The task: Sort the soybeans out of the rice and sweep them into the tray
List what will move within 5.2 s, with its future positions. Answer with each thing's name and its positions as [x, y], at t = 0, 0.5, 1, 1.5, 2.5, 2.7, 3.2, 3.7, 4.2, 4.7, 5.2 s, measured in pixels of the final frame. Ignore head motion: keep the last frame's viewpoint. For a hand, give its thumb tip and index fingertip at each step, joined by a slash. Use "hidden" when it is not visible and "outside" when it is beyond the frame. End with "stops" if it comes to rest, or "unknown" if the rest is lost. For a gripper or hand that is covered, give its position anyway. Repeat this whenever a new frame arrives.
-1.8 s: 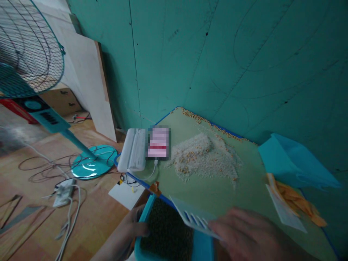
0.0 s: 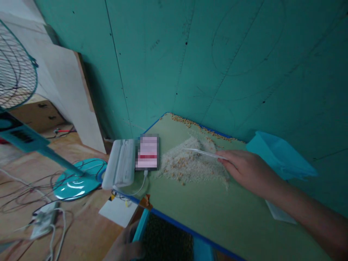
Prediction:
white slotted plastic scraper: [208, 154] [199, 177] [200, 186] [207, 172] [206, 175] [206, 175] [205, 178] [202, 183] [196, 204] [198, 205] [187, 229]
blue tray of green beans: [171, 245] [171, 247] [173, 244] [168, 247] [177, 257] [179, 257] [180, 257] [179, 258] outside outside outside
left hand: [144, 254]/[155, 226] [144, 255]/[156, 228] [148, 254]/[157, 230] outside/[138, 234] outside/[155, 238] outside/[160, 239] outside/[160, 241] outside/[162, 237] outside/[163, 234] outside/[162, 233] outside/[164, 234]
right hand: [222, 161]/[213, 159] [218, 180]/[206, 179] [219, 189]/[207, 190] [212, 168]/[208, 166] [211, 168]/[208, 166] [211, 167]/[209, 165] [209, 170]/[205, 168] [205, 175]/[202, 172] [202, 193]/[198, 191] [206, 201]/[205, 199] [213, 241]/[194, 235]

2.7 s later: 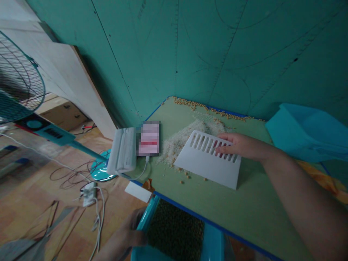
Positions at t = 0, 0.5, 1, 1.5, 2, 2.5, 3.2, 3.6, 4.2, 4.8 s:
white slotted plastic scraper: [209, 159] [208, 163] [204, 168] [196, 188] [196, 190] [181, 214] [204, 154] [202, 161] [197, 172] [191, 176]
blue tray of green beans: [178, 235] [180, 235] [180, 235] [180, 240] [181, 239] [181, 241] [180, 238] [178, 237] [174, 235] [170, 235]
left hand: [148, 244]/[160, 219] [148, 245]/[160, 220] [149, 245]/[163, 216] [148, 247]/[165, 213] [149, 246]/[165, 212] [151, 241]/[165, 214] [151, 244]/[167, 214] [149, 244]/[166, 212] [146, 239]/[161, 210] [141, 238]/[156, 209]
right hand: [214, 151]/[213, 149] [211, 154]/[209, 152] [207, 159]/[204, 156] [202, 178]/[200, 176] [205, 187]/[205, 184] [208, 227]/[189, 220] [215, 156]/[206, 149] [213, 163]/[204, 156] [213, 171]/[203, 168] [203, 176]/[197, 175]

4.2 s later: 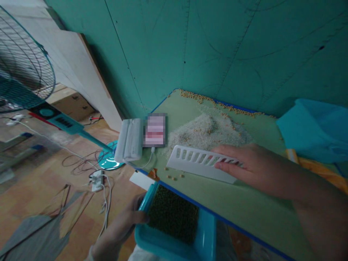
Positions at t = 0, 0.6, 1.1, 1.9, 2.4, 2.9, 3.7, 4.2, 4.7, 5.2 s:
white slotted plastic scraper: [202, 164] [196, 168] [188, 193] [201, 154] [204, 155] [199, 162] [198, 167] [198, 168] stops
blue tray of green beans: [176, 221] [173, 221] [176, 221] [184, 217] [183, 213] [178, 208] [178, 217] stops
left hand: [150, 223]/[165, 198] [146, 221]/[160, 196] [146, 220]/[156, 201] [151, 221]/[161, 200] [148, 219]/[157, 200] [142, 216]/[149, 197] [149, 218]/[157, 199] [148, 217]/[160, 193] [148, 220]/[159, 196] [149, 217]/[162, 192]
right hand: [218, 164]/[208, 160] [208, 168]/[202, 167] [225, 200]/[208, 207] [221, 159]/[214, 162] [217, 155]/[213, 159] [213, 160]/[209, 165] [213, 166]/[212, 172] [210, 167]/[209, 172] stops

